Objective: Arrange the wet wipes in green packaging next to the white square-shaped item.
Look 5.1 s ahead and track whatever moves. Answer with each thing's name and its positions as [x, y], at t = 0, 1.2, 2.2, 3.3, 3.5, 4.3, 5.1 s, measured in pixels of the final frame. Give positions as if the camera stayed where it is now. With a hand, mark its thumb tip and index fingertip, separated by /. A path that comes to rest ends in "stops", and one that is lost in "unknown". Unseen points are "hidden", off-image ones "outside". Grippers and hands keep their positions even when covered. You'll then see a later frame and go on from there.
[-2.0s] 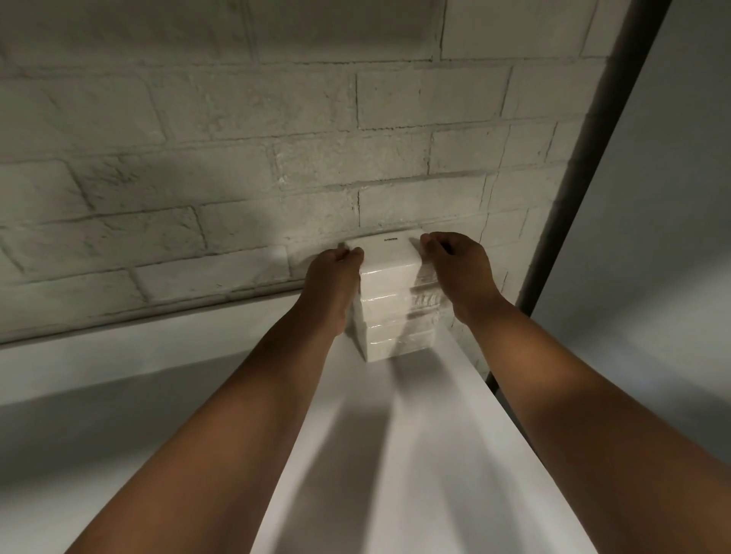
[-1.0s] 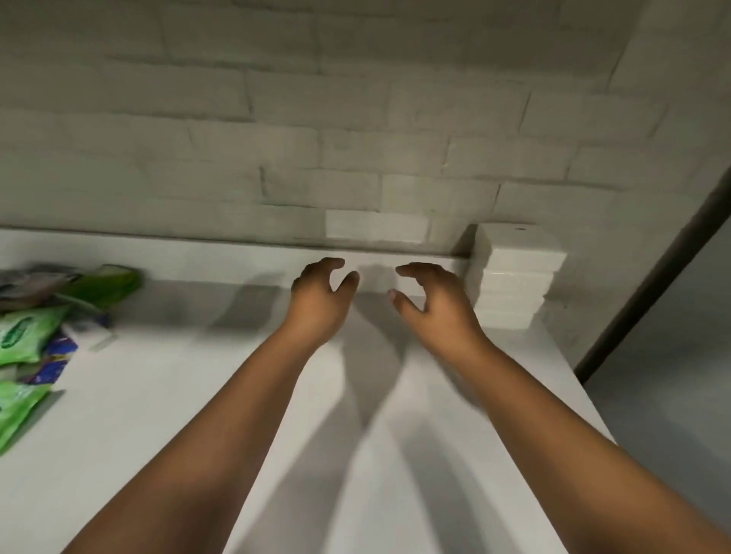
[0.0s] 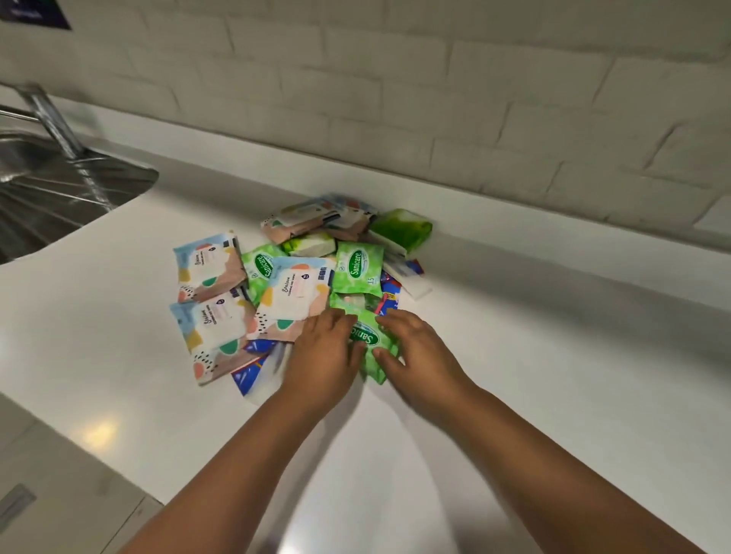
green Sanicare wipes pack: [365, 337] [379, 379] [565, 409] outside outside outside outside
left hand: [359, 343]/[352, 321] [364, 391]/[361, 373] [549, 424]/[548, 400] outside outside outside outside
right hand: [375, 348]/[376, 316] [401, 392]/[409, 377] [584, 441]/[581, 416] outside outside outside outside

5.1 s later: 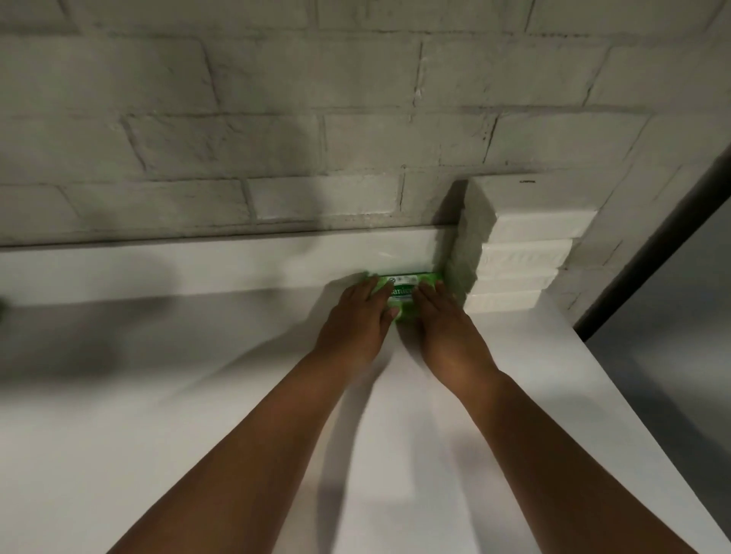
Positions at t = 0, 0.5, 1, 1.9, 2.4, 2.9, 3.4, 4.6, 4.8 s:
green Sanicare wipes pack: outside outside outside outside outside outside outside [395, 315] [408, 297]
left hand: [393, 306]/[388, 281] [269, 364]/[258, 341] outside outside outside outside outside [360, 344]/[358, 328] [378, 318]/[375, 307]
right hand: [420, 324]/[418, 301] [298, 384]/[299, 335] [15, 470]/[37, 405] outside outside outside outside [422, 337]/[423, 329] [436, 314]/[433, 311]

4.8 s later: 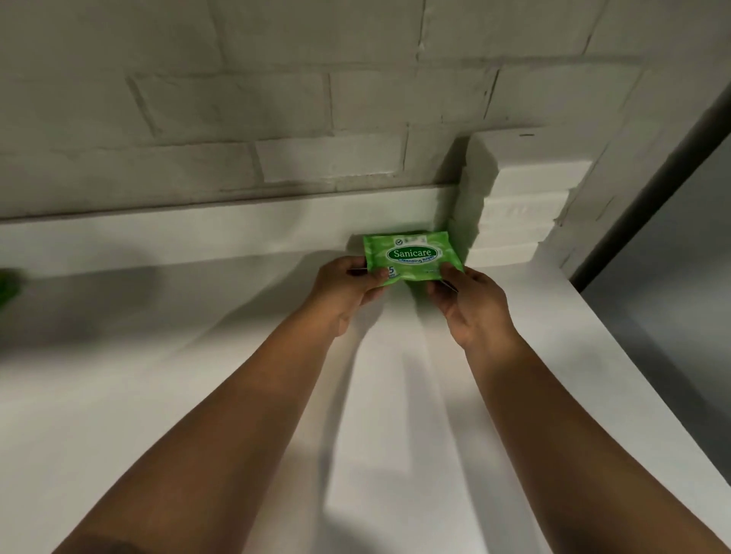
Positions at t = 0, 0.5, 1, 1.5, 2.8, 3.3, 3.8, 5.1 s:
green and yellow tissue pack: [8, 286] [8, 286] [8, 286] [8, 286] [8, 286] outside [30, 295] [149, 336]
left hand: [387, 272]/[384, 263] [388, 263]/[376, 260] [390, 254]/[374, 247] [394, 258]/[382, 243] [28, 355]/[28, 336] outside outside [118, 375]/[118, 347]
right hand: [441, 267]/[438, 266] [449, 273]/[464, 258] [420, 275]/[418, 257] [415, 263]/[416, 251] [41, 384]/[65, 345] outside outside [153, 368]/[159, 353]

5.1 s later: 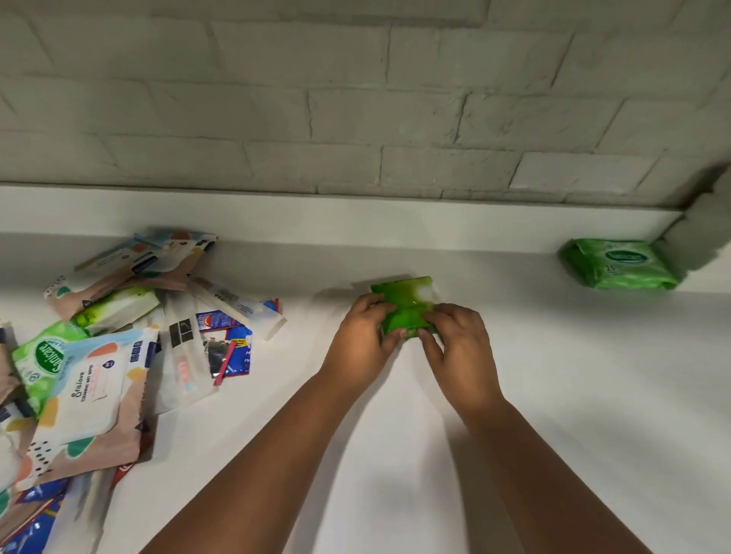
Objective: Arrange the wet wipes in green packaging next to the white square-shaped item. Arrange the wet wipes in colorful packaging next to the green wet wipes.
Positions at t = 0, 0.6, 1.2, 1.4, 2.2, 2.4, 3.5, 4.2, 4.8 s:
green and yellow tissue pack: [404, 304] [548, 315] [565, 287] [555, 278] [548, 265] stops
colorful pastel wipes pack: [89, 400] [89, 400] [89, 400] [89, 400] [89, 400] [89, 400] [89, 400] [115, 391] [152, 382]
left hand: [404, 331]/[397, 308] [555, 344]/[537, 320] [560, 306]/[547, 288] [551, 295]/[540, 279] [549, 282]/[538, 265] [554, 282]/[534, 255] [363, 389]/[355, 377] [88, 395]/[49, 398] [122, 390]/[97, 352]
right hand: [425, 330]/[426, 319] [569, 347]/[567, 331] [626, 293]/[631, 272] [613, 285]/[618, 262] [613, 282]/[613, 263] [615, 283]/[621, 261] [396, 405]/[391, 368] [139, 412]/[147, 396] [167, 385]/[196, 371]

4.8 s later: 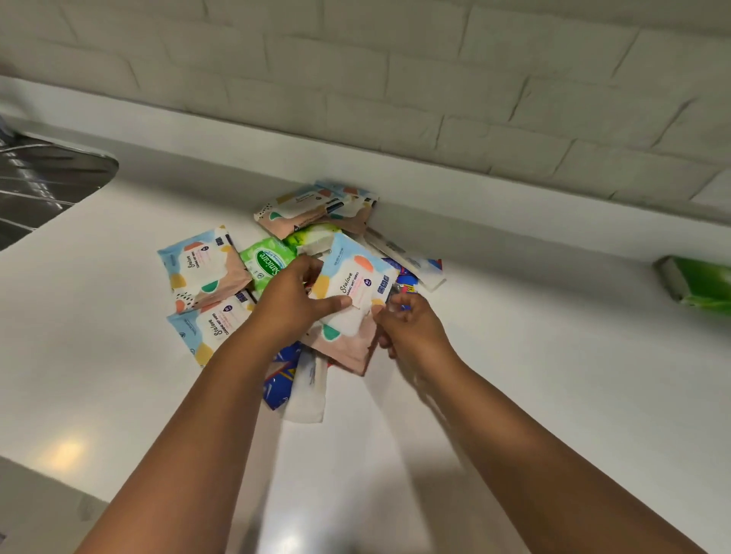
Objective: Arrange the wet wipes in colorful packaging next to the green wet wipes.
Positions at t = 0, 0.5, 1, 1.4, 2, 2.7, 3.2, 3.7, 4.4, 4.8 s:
colorful pastel wipes pack: [348, 300] [439, 356] [451, 360] [500, 357] [595, 360] [615, 317] [598, 288] [595, 278] [596, 275] [602, 269]
left hand: [351, 297]/[327, 264] [436, 355]/[433, 313] [466, 374]/[441, 335] [511, 371]/[493, 324] [624, 373]/[594, 329] [651, 326]/[618, 292] [644, 291]/[632, 281] [647, 281]/[635, 269] [648, 295]/[623, 286] [624, 338]/[602, 331]
right hand: [373, 303]/[387, 300] [471, 346]/[488, 352] [483, 365]/[479, 334] [537, 366]/[537, 339] [655, 374]/[636, 349] [723, 313]/[730, 296] [709, 299]/[702, 286] [709, 298]/[701, 286] [716, 317]/[709, 302] [653, 355]/[641, 336]

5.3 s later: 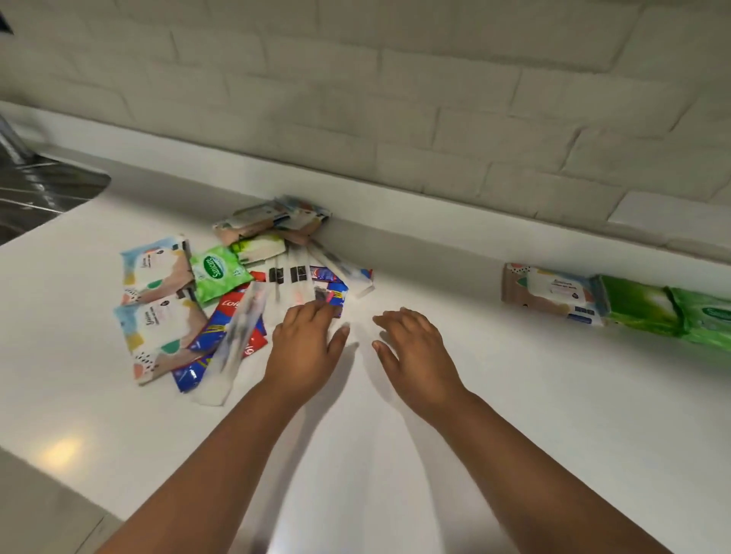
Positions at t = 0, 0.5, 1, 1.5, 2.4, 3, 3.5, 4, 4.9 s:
colorful pastel wipes pack: [162, 332] [173, 332] [172, 356] [149, 411] [218, 480] [367, 459] [441, 425] [453, 439] [468, 401]
left hand: [344, 325]/[336, 309] [170, 323]/[180, 314] [124, 352]/[146, 341] [80, 424]/[104, 395] [198, 530]/[194, 484] [371, 509]/[366, 463] [429, 432]/[427, 391] [465, 413]/[468, 389] [437, 404]/[446, 370]
right hand: [379, 339]/[377, 318] [207, 344]/[207, 326] [125, 375]/[150, 341] [108, 444]/[124, 399] [224, 538]/[218, 481] [394, 524]/[392, 474] [467, 481]/[470, 450] [473, 465]/[452, 445] [486, 434]/[500, 407]

